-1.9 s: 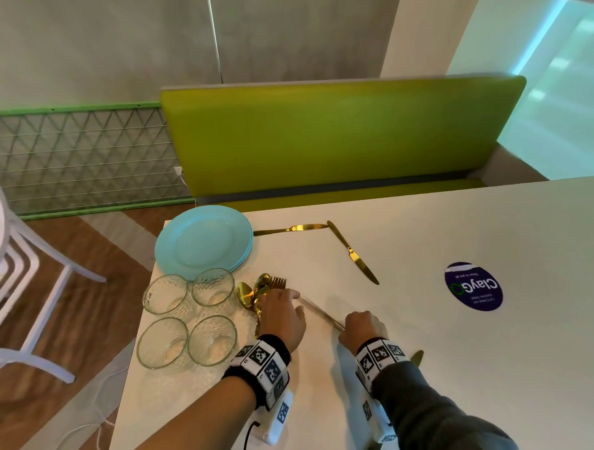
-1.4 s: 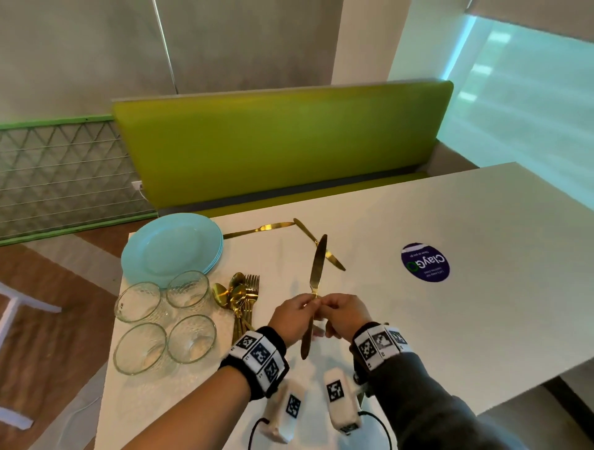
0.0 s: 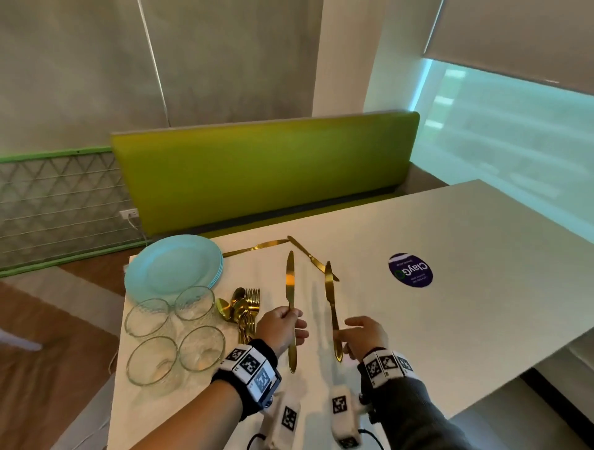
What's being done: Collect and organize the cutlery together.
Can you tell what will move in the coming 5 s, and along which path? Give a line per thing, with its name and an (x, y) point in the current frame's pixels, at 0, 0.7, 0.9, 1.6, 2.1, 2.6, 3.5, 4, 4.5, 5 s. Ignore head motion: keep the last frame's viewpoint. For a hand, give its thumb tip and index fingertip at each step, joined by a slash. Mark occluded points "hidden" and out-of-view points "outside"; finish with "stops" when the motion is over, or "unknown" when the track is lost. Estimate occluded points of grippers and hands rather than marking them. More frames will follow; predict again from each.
gold table knife: (291, 311) (259, 258) (251, 253) (264, 241) (264, 244) (233, 244) (237, 250) (257, 250) (284, 288) (282, 313)
gold table knife: (333, 311) (261, 261) (252, 259) (267, 247) (265, 250) (236, 249) (240, 254) (261, 256) (290, 292) (285, 318)
gold table knife: (313, 259) (313, 259) (302, 250) (314, 267) (278, 245) (238, 251) (243, 255) (265, 256) (293, 292) (287, 319)
gold table knife: (256, 247) (256, 247) (256, 247) (256, 247) (256, 247) (251, 248) (287, 267) (284, 258) (298, 289) (290, 323)
left hand: (294, 309)/(304, 316) (263, 254)/(270, 256) (253, 251)/(259, 253) (266, 239)/(273, 242) (266, 240)/(271, 245) (235, 239)/(241, 245) (242, 246)/(246, 253) (264, 244)/(270, 250) (286, 281)/(298, 286) (287, 318)/(300, 318)
right hand: (335, 336)/(342, 325) (286, 256)/(293, 256) (302, 248)/(306, 248) (318, 258)/(318, 258) (285, 278)/(277, 266) (257, 243)/(254, 239) (288, 262)/(289, 258) (286, 263)/(286, 261) (297, 304)/(290, 298) (291, 325)/(286, 318)

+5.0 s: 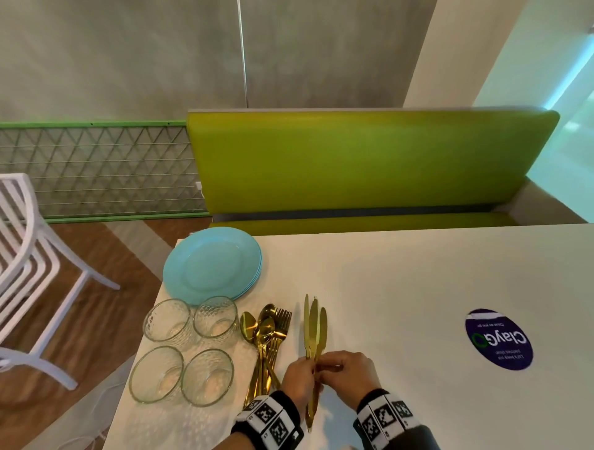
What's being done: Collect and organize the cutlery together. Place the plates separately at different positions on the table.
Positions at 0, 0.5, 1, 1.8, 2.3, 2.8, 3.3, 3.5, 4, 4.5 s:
gold table knife: (308, 357) (306, 369) (297, 370) hidden hidden hidden hidden hidden hidden hidden
gold table knife: (312, 360) (309, 371) (300, 372) hidden hidden hidden hidden hidden hidden hidden
gold table knife: (316, 360) (310, 371) (301, 372) hidden hidden hidden hidden hidden hidden hidden
gold table knife: (318, 364) (311, 373) (302, 373) hidden hidden hidden hidden hidden hidden hidden
light blue plate: (213, 265) (213, 265) (213, 265) (213, 265) (213, 265) (217, 265) (239, 229) (253, 215) (339, 375) (487, 369)
left hand: (313, 364)/(329, 371) (305, 371)/(307, 367) (296, 367)/(293, 359) (232, 235)/(229, 239) (166, 246)/(155, 259) (158, 243)/(161, 259) (164, 211)/(169, 224) (153, 185)/(203, 204) (236, 300)/(291, 314) (360, 301)/(391, 310)
right hand: (316, 375)/(311, 369) (310, 384)/(312, 369) (303, 376)/(298, 372) (301, 296)/(301, 290) (255, 270)/(263, 272) (251, 266)/(254, 272) (281, 229)/(277, 228) (310, 219)/(304, 219) (441, 385)/(434, 368) outside

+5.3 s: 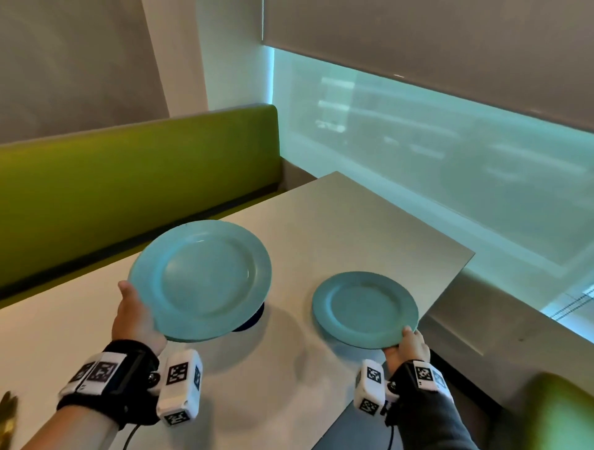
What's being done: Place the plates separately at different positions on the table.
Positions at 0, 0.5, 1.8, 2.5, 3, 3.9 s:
light blue plate: (200, 279) (212, 286) (238, 317) (182, 408) (243, 410) (225, 415)
left hand: (124, 279)/(145, 283) (148, 277)/(163, 282) (151, 312)/(177, 312) outside outside outside
right hand: (405, 328)/(403, 322) (394, 324)/(394, 327) (330, 333)/(327, 328) outside outside outside

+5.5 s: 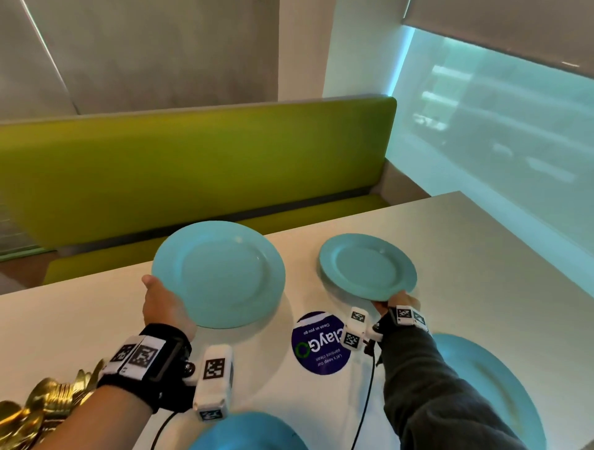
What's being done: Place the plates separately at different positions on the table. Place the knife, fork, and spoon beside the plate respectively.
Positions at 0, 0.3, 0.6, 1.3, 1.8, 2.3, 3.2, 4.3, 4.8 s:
light blue plate: (219, 274) (223, 276) (229, 277) (215, 291) (212, 303) (199, 300) (191, 303) stops
bunch of gold forks: (58, 408) (58, 408) (58, 408) (58, 408) hidden hidden outside outside (32, 443)
left hand: (147, 273)/(165, 284) (156, 277)/(165, 283) (164, 272)/(182, 280) (135, 286)/(160, 291) (89, 311)/(110, 312) (76, 335)/(91, 336) outside outside outside

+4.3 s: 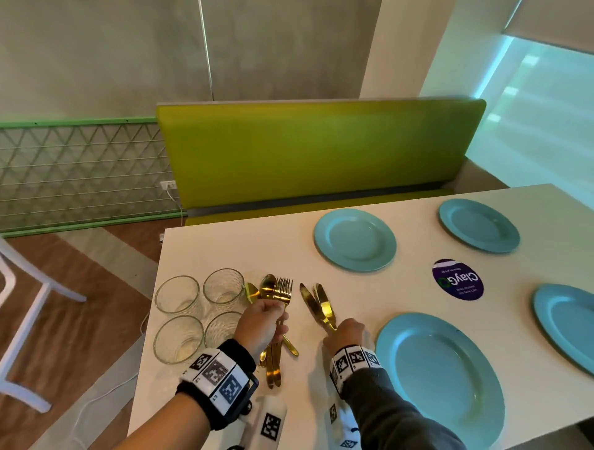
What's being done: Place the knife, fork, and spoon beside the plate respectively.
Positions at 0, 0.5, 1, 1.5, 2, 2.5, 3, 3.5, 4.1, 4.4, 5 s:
gold table knife: hidden hidden hidden (339, 340) (363, 399) (372, 406) (374, 410) (368, 400) stops
gold table knife: hidden hidden hidden (334, 345) (293, 353) (297, 358) (304, 356) (344, 337) (441, 310) (512, 320) (533, 340)
gold table knife: hidden hidden hidden (330, 342) (291, 353) (291, 356) (297, 353) (336, 335) (377, 308) (406, 287) (443, 278)
gold table knife: hidden hidden hidden (327, 341) (289, 352) (286, 355) (292, 351) (331, 332) (371, 308) (400, 285) (439, 277)
bunch of gold forks: (278, 328) (278, 307) stops
left hand: (281, 302)/(286, 305) (308, 323)/(311, 328) (339, 310)/(356, 319) (333, 338)/(348, 345) (293, 352)/(303, 352) (296, 365)/(306, 363) (301, 360)/(306, 353) (339, 341)/(348, 340) (382, 319)/(386, 314) (405, 294)/(415, 290) (442, 289)/(454, 280)
right hand: (331, 336)/(337, 334) (347, 343)/(353, 351) (331, 322)/(330, 326) (330, 352)/(327, 358) (364, 412)/(365, 408) (383, 412)/(380, 412) (384, 407)/(383, 407) (344, 339)/(340, 347) (429, 319)/(434, 325) (512, 327)/(503, 324) (542, 343)/(536, 345)

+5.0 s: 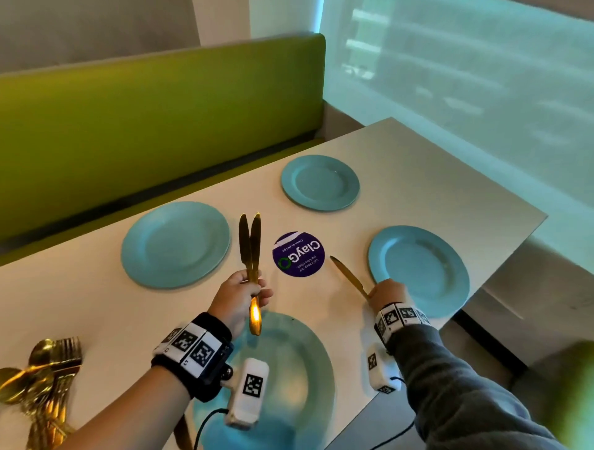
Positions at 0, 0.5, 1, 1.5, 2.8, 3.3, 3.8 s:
gold table knife: (255, 275) (266, 267) (270, 267) (275, 252) (274, 201) (274, 197) (273, 191)
gold table knife: (251, 275) (261, 267) (265, 267) (259, 249) (188, 215) (189, 217) (183, 220)
left hand: (258, 286)/(265, 274) (268, 276)/(273, 263) (274, 278)/(280, 268) (267, 256)/(274, 251) (200, 223)/(201, 219) (199, 223)/(202, 220) (192, 225)/(195, 221)
right hand: (373, 298)/(372, 299) (386, 295)/(385, 299) (387, 296)/(383, 299) (282, 268)/(274, 267) (275, 202)/(279, 203) (271, 202)/(274, 202) (266, 194)/(272, 192)

